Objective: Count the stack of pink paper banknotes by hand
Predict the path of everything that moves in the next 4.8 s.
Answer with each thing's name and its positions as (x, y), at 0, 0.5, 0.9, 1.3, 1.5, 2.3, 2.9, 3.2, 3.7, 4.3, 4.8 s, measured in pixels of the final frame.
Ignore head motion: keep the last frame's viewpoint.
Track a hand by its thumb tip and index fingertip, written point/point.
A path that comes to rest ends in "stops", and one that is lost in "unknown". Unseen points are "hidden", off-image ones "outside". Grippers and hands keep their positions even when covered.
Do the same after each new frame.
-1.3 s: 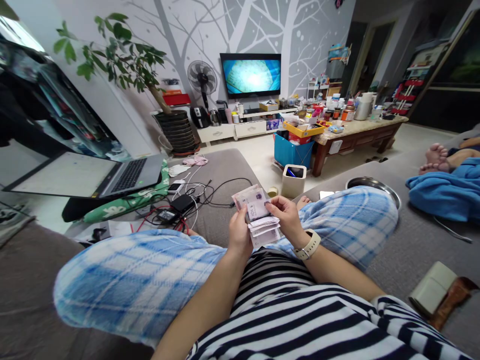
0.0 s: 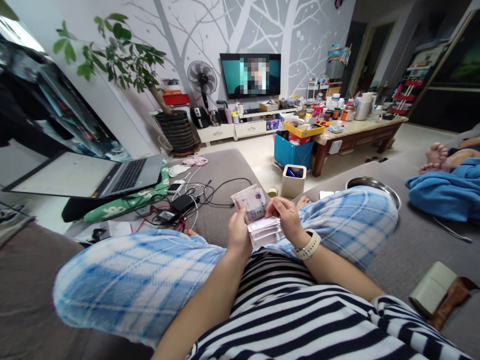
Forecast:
left hand: (247, 205)/(252, 203) (255, 208)/(254, 202) (250, 204)/(254, 203) (248, 203)/(253, 203) (249, 203)/(253, 203) (247, 205)/(252, 203) (252, 206)/(254, 202) (256, 208)/(255, 203) (249, 204)/(253, 203) stops
right hand: (273, 199)/(270, 212) (267, 204)/(272, 207) (269, 203)/(272, 210) (270, 203)/(271, 208) (269, 203)/(271, 206) (271, 203)/(270, 209) (265, 208)/(272, 208) (267, 204)/(272, 208) stops

